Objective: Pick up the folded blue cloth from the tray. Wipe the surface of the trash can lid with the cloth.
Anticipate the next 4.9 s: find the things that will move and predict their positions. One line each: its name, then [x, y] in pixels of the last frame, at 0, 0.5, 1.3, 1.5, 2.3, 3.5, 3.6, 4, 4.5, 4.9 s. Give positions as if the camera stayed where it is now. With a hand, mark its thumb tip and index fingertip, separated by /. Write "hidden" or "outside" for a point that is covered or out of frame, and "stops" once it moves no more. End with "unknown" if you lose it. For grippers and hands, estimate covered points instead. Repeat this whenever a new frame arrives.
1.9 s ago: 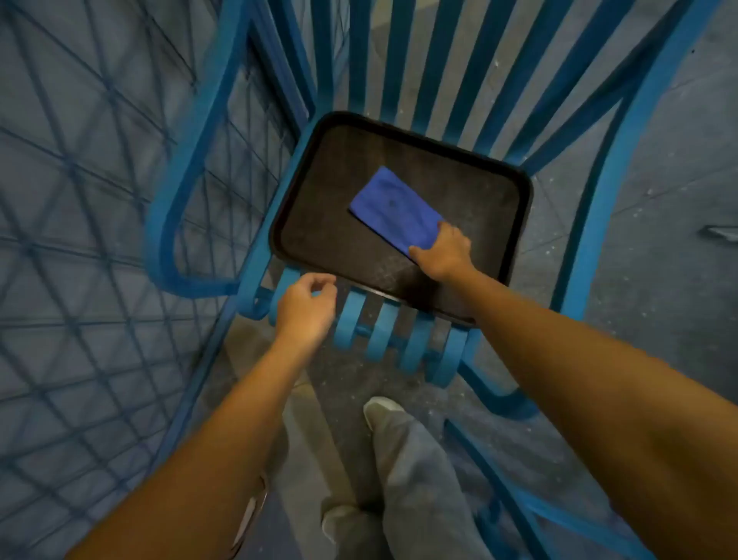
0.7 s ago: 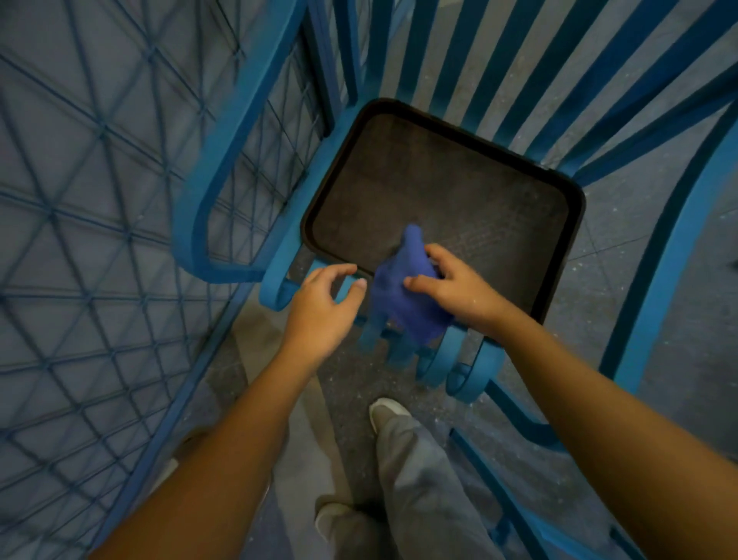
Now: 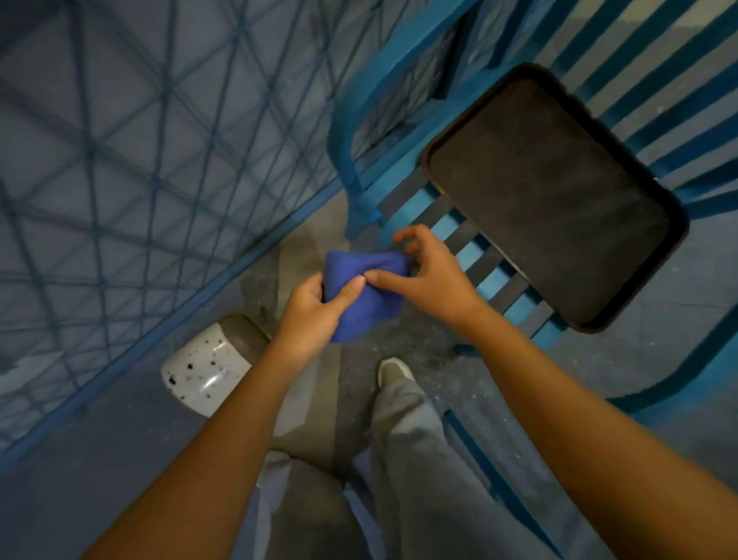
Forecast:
blue cloth: [364, 291] [243, 384] [251, 446] [248, 486] [291, 527] [254, 352] [251, 349] [218, 337] [225, 342] [246, 368]
left hand: [360, 279]/[361, 270] [219, 369]/[218, 364] [216, 442]/[215, 426] [193, 483]/[186, 460] outside/[208, 533] [224, 395]/[193, 372] [234, 386]/[195, 361] [240, 385]/[190, 351] stops
right hand: [368, 274]/[388, 240] [234, 371]/[235, 366] [231, 446]/[218, 447] [229, 474]/[214, 473] [261, 532]/[261, 511] [235, 358]/[242, 337] [234, 356]/[240, 333] [216, 350]/[207, 327] [227, 347]/[208, 327] [256, 375]/[236, 359]

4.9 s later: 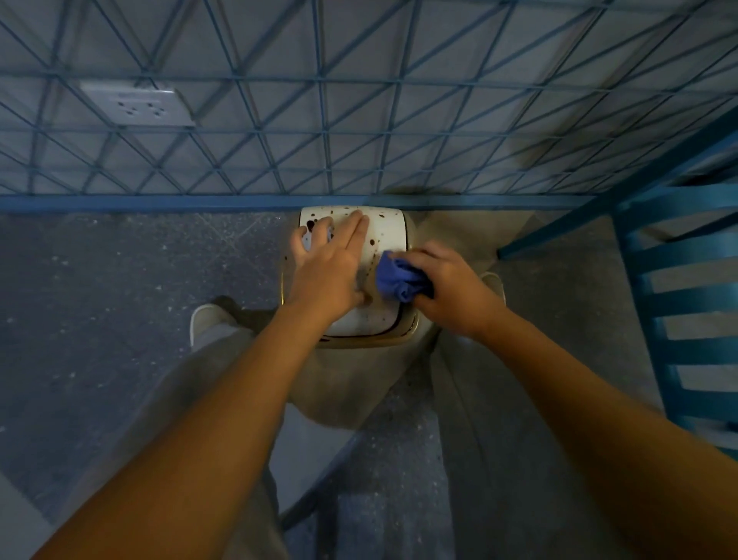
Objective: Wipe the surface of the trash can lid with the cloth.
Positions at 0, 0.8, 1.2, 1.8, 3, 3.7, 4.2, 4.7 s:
blue cloth: [402, 278] [424, 253] [417, 289] [403, 315] [399, 298] [387, 258] [373, 246] [341, 222]
left hand: [374, 288]/[364, 208] [373, 293]/[364, 209] [373, 293]/[363, 208] [375, 291]/[363, 208] [375, 281]/[365, 207] [399, 239]/[392, 243] [348, 216]/[384, 221] [344, 225]/[328, 187]
right hand: [410, 295]/[397, 260] [425, 258]/[429, 225] [422, 298]/[416, 264] [410, 326]/[400, 289] [397, 305]/[394, 271] [403, 232]/[375, 234] [386, 230]/[404, 223] [384, 277]/[382, 225]

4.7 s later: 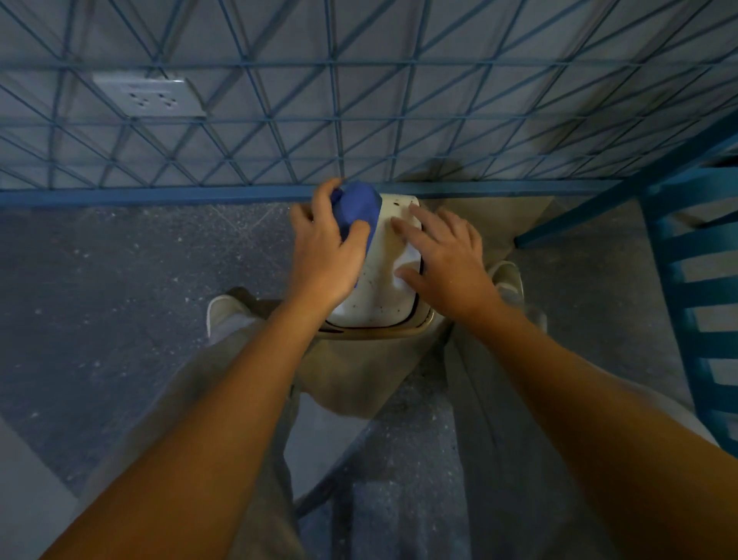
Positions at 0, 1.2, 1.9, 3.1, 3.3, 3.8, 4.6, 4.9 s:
blue cloth: [355, 211] [372, 245] [341, 253] [381, 322] [380, 311] [375, 310] [346, 314] [317, 251]
left hand: [357, 215]/[341, 176] [384, 271]/[373, 229] [356, 273]/[338, 230] [384, 343]/[386, 311] [387, 339]/[382, 299] [374, 342]/[377, 303] [350, 331]/[347, 312] [334, 266]/[316, 237]

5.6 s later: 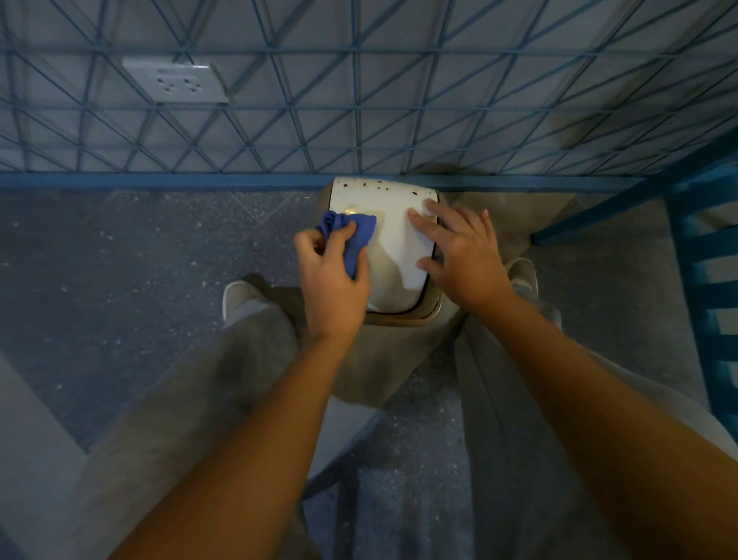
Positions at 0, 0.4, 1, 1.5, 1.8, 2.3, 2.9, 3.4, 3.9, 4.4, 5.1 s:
blue cloth: [348, 237] [355, 268] [343, 305] [345, 302] [347, 278] [364, 315] [412, 317] [358, 311] [369, 307] [404, 227] [382, 166]
left hand: [361, 249]/[344, 225] [367, 284]/[354, 256] [355, 311]/[338, 293] [358, 305]/[341, 293] [358, 273]/[337, 270] [360, 305]/[348, 302] [421, 306]/[409, 300] [362, 299]/[347, 297] [365, 289]/[351, 287] [395, 213]/[392, 193] [364, 252]/[351, 197]
right hand: [421, 258]/[413, 206] [422, 257]/[414, 206] [421, 257]/[414, 206] [422, 256]/[413, 204] [421, 256]/[413, 205] [423, 257]/[413, 206] [426, 260]/[411, 211] [423, 257]/[411, 208] [423, 257]/[411, 205] [405, 201]/[389, 190] [380, 174]/[390, 143]

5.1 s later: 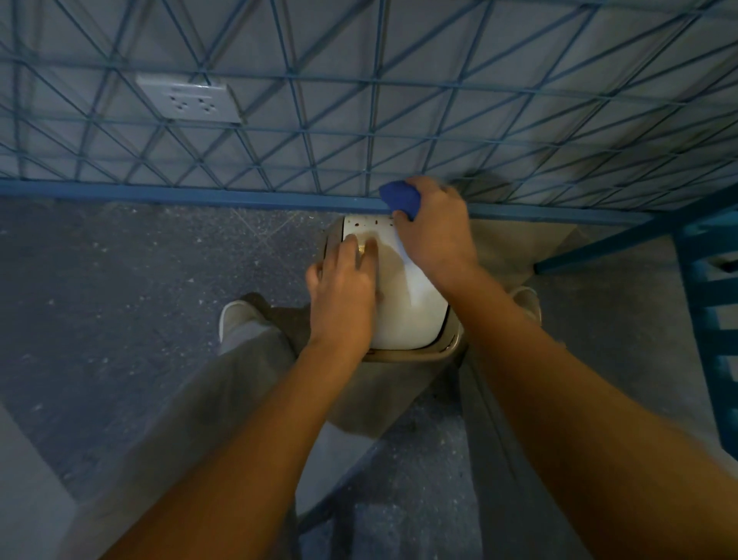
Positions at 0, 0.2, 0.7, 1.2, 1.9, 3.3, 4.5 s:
blue cloth: [401, 199] [394, 197] [367, 199] [336, 205] [372, 198] [488, 290] [503, 300]
left hand: [379, 286]/[369, 229] [380, 286]/[370, 228] [379, 288]/[369, 230] [376, 290]/[368, 240] [381, 288]/[368, 231] [492, 286]/[480, 269] [469, 300]/[458, 235]
right hand: [399, 207]/[409, 175] [394, 206]/[398, 174] [367, 207]/[369, 177] [333, 207]/[332, 186] [374, 203]/[368, 175] [499, 260]/[507, 262] [513, 281]/[518, 280]

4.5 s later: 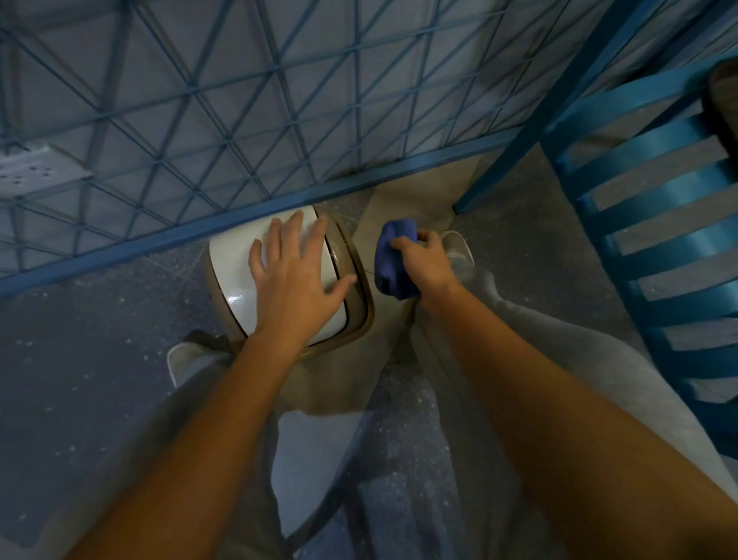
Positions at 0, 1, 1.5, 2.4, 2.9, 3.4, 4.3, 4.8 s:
blue cloth: [395, 259] [345, 259] [335, 244] [338, 246] [353, 328] [355, 323] [327, 349] [351, 322]
left hand: [351, 273]/[319, 216] [330, 297]/[297, 217] [331, 295]/[298, 217] stops
right hand: [395, 239]/[405, 234] [337, 243]/[336, 240] [330, 230]/[330, 236] [335, 231]/[335, 234] [347, 318]/[349, 302] [347, 329]/[349, 310] [339, 389]/[333, 366] [363, 359]/[359, 345]

